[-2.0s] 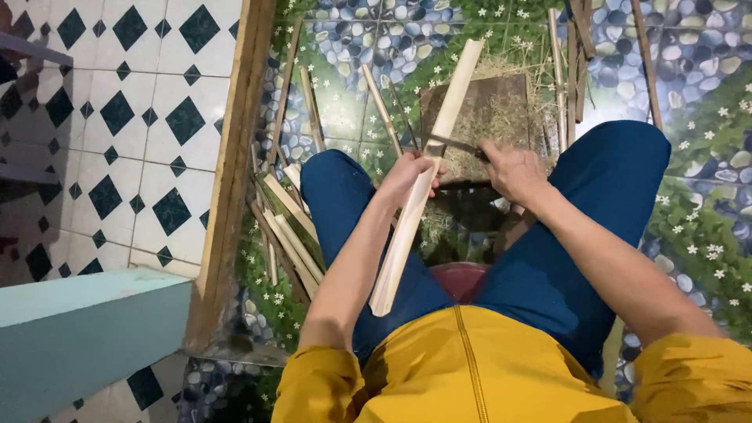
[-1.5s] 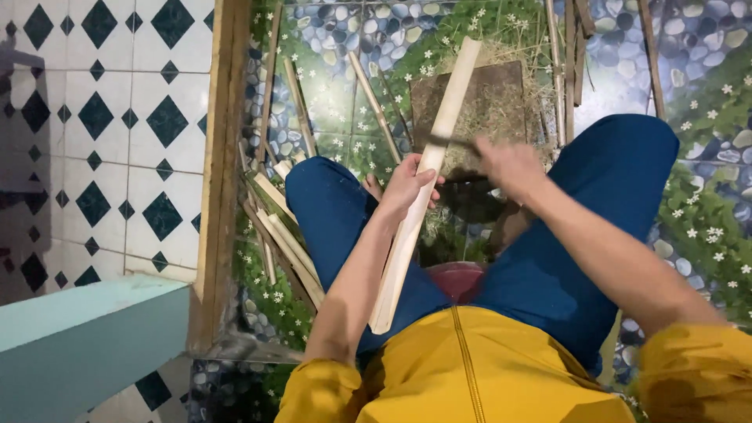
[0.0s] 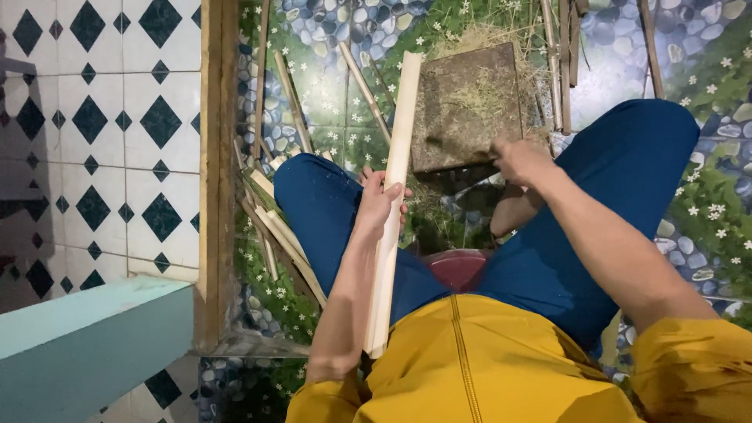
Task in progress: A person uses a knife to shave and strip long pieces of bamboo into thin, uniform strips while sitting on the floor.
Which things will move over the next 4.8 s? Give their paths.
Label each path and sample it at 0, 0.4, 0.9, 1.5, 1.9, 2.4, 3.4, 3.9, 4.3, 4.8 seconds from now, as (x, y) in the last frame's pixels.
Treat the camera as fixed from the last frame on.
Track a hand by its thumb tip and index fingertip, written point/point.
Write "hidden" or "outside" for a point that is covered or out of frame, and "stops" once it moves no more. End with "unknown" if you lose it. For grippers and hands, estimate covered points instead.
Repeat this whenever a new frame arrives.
long split bamboo strip: (394, 204) (402, 203) (415, 201) (408, 194) (416, 175) (423, 177) (424, 167) (420, 159) (426, 158) (429, 166)
dark-bladed knife: (482, 149) (480, 135) (466, 118) (457, 129) (464, 80) (461, 85) (459, 110) (441, 136) (449, 135) (454, 128)
left hand: (400, 183)/(397, 175) (410, 181)/(405, 171) (422, 187)/(420, 172) (409, 171)/(411, 160) (418, 156)/(423, 142) (428, 153)/(435, 141) (424, 139)/(434, 135) (418, 127)/(439, 154) (419, 128)/(442, 147) (427, 133)/(443, 152)
right hand: (498, 166)/(502, 155) (487, 156)/(496, 148) (494, 139)/(489, 134) (482, 149)/(480, 137) (480, 120)/(478, 107) (482, 119)/(482, 108) (472, 132)/(472, 125) (464, 154)/(459, 137) (470, 149)/(464, 134) (473, 144)/(465, 130)

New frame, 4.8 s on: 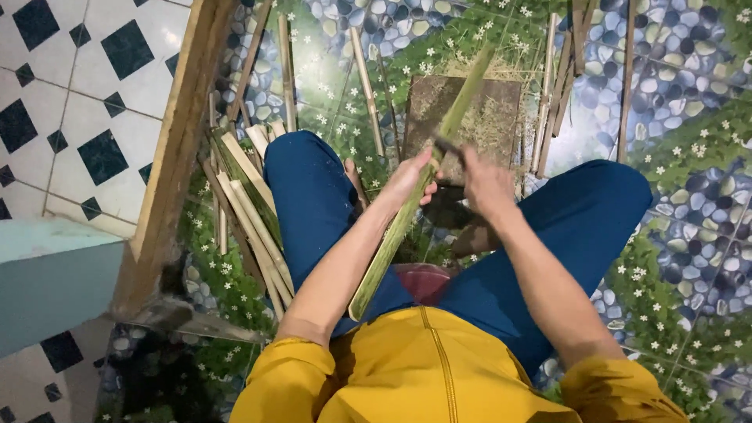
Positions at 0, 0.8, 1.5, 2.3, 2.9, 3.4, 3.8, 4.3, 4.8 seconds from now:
long split bamboo strip: (423, 181) (421, 190) (410, 191) (422, 191) (418, 198) (419, 208) (419, 193) (424, 189) (429, 195)
dark-bladed knife: (454, 150) (453, 140) (446, 167) (488, 119) (482, 122) (508, 98) (454, 158) (467, 147) (479, 116)
left hand: (429, 149)/(440, 171) (431, 166)/(436, 189) (430, 173)/(423, 185) (435, 184)/(432, 182) (435, 183)/(426, 163) (440, 186)/(434, 173) (439, 181)/(437, 166) (439, 182)/(443, 177) (444, 190)/(447, 193)
right hand: (468, 171)/(463, 155) (473, 165)/(469, 152) (466, 188)/(465, 178) (496, 149)/(493, 140) (502, 153)/(497, 148) (524, 130)/(521, 127) (472, 183)/(474, 171) (481, 176)/(480, 156) (492, 151)/(492, 138)

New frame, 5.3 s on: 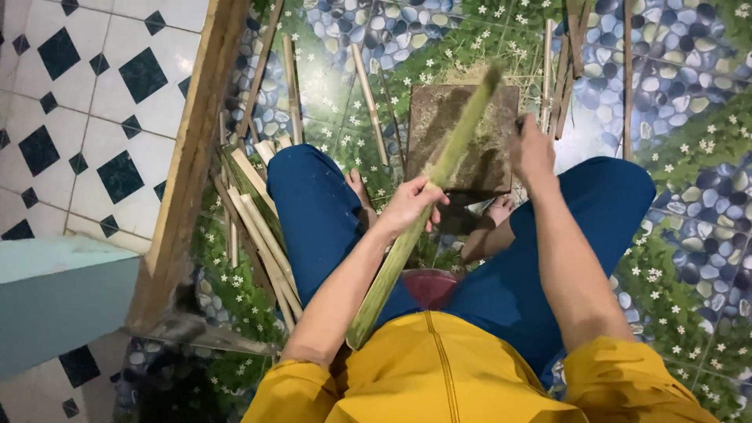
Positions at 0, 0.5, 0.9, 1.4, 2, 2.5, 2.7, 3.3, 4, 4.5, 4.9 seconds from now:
long split bamboo strip: (427, 201) (427, 196) (422, 184) (423, 189) (424, 190) (419, 186) (425, 183) (430, 182) (425, 201) (430, 217) (421, 200)
dark-bladed knife: (510, 108) (505, 99) (455, 148) (467, 127) (453, 158) (445, 168) (463, 141) (484, 134) (526, 93) (506, 95) (481, 136)
left hand: (441, 191)/(445, 194) (437, 179)/(446, 176) (435, 178)/(438, 169) (436, 180)/(438, 170) (436, 184)/(440, 175) (422, 163)/(426, 169) (428, 166)/(434, 164) (429, 169)/(435, 160) (431, 191)/(432, 173) (442, 204)/(438, 179) (432, 180)/(439, 173)
right hand: (510, 137)/(516, 130) (500, 138)/(509, 128) (471, 175)/(468, 158) (481, 163)/(478, 147) (472, 176)/(470, 165) (467, 192)/(470, 182) (477, 172)/(479, 164) (486, 164)/(489, 155) (520, 123)/(524, 113) (516, 133)/(520, 124) (492, 163)/(495, 149)

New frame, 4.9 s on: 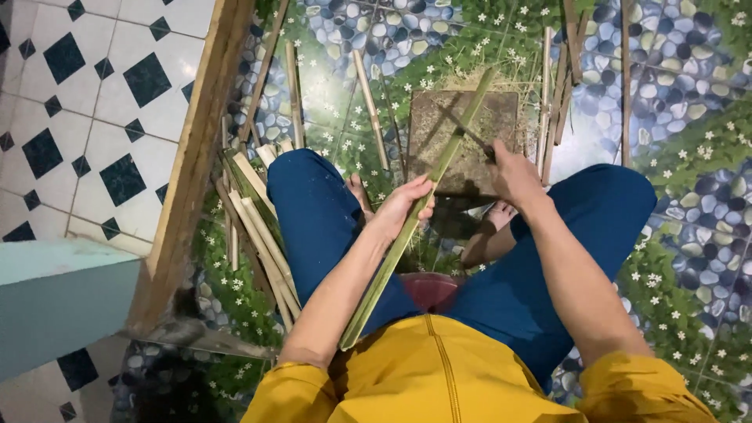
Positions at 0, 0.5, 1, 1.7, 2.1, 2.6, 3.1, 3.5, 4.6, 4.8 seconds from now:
long split bamboo strip: (421, 204) (413, 198) (420, 205) (414, 208) (415, 230) (410, 216) (412, 214) (409, 216) (414, 219) (417, 199)
dark-bladed knife: (479, 141) (472, 145) (495, 127) (455, 160) (514, 116) (467, 152) (474, 140) (480, 145) (503, 123) (461, 154)
left hand: (431, 185)/(438, 178) (422, 173)/(428, 183) (428, 181)/(432, 183) (425, 180)/(431, 175) (438, 196)/(442, 194) (427, 182)/(426, 201) (426, 176)/(427, 202) (431, 184)/(430, 185) (432, 190)/(442, 202) (424, 179)/(436, 186)
right hand: (490, 168)/(494, 154) (480, 171)/(479, 158) (495, 156)/(498, 138) (479, 184)/(480, 173) (511, 146)/(518, 139) (473, 175)/(475, 168) (480, 167)/(482, 159) (483, 166)/(484, 149) (509, 147)/(510, 140) (475, 175)/(475, 161)

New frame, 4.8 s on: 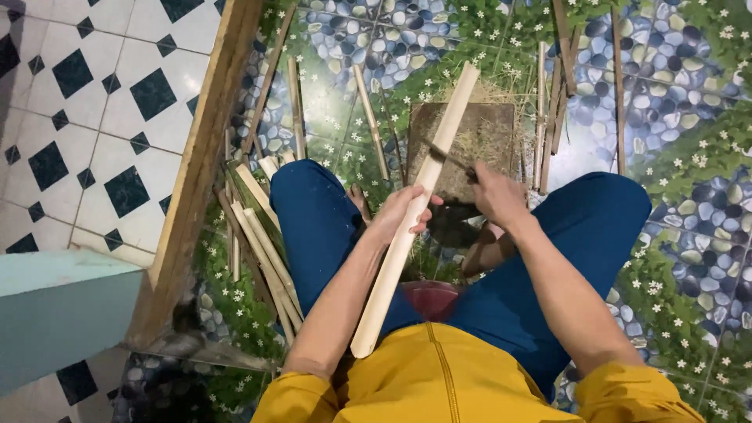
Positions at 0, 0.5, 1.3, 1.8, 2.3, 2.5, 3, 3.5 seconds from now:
long split bamboo strip: (416, 208) (417, 217) (417, 227) (418, 223) (410, 214) (414, 211) (410, 207) (409, 213)
dark-bladed knife: (459, 165) (473, 151) (499, 123) (488, 136) (449, 173) (473, 146) (446, 178) (452, 171)
left hand: (423, 188)/(435, 195) (427, 195)/(438, 210) (430, 202)/(438, 215) (429, 201)/(438, 216) (419, 187)/(422, 183) (422, 192)/(426, 184) (419, 186)/(421, 183) (419, 182)/(425, 184)
right hand: (473, 185)/(473, 171) (484, 171)/(485, 157) (505, 160)/(510, 148) (505, 160)/(503, 154) (472, 194)/(472, 184) (487, 175)/(487, 169) (467, 200)/(469, 189) (470, 195)/(474, 184)

